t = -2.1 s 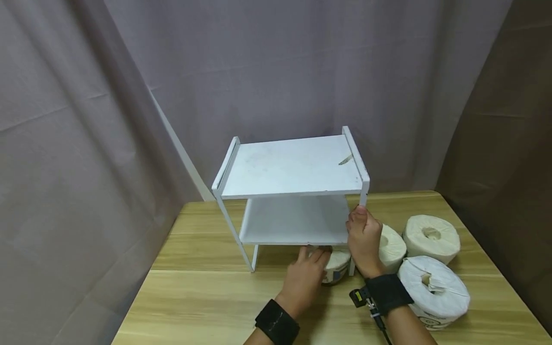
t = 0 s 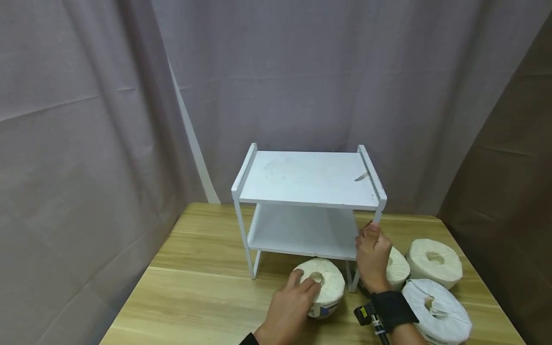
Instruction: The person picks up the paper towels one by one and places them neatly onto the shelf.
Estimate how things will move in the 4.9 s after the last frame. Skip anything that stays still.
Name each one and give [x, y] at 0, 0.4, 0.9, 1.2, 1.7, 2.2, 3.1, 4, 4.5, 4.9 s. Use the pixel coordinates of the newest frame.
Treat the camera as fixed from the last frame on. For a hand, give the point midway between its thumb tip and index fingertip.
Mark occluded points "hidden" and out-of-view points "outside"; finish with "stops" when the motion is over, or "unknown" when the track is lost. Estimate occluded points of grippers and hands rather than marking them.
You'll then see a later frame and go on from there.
cream paper roll with blue and yellow label: [319, 287] [315, 288] [314, 292] [315, 294] [316, 292] [306, 284] [286, 260] [279, 239] [279, 233] [279, 230]
left hand: [319, 291] [318, 291] [315, 294] [316, 299] [316, 300] [310, 292] [293, 270] [289, 249] [290, 239] [292, 231]

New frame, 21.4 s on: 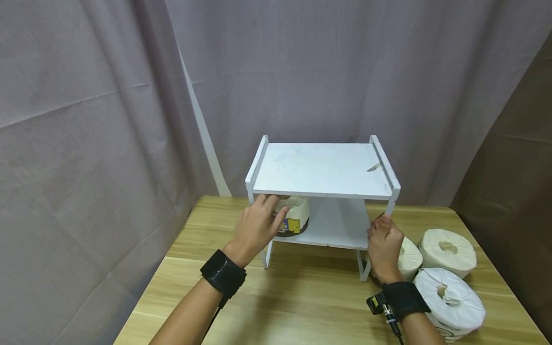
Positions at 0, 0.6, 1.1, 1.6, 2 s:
left hand: [295, 203] [267, 210] [260, 205] [266, 208] [265, 211]

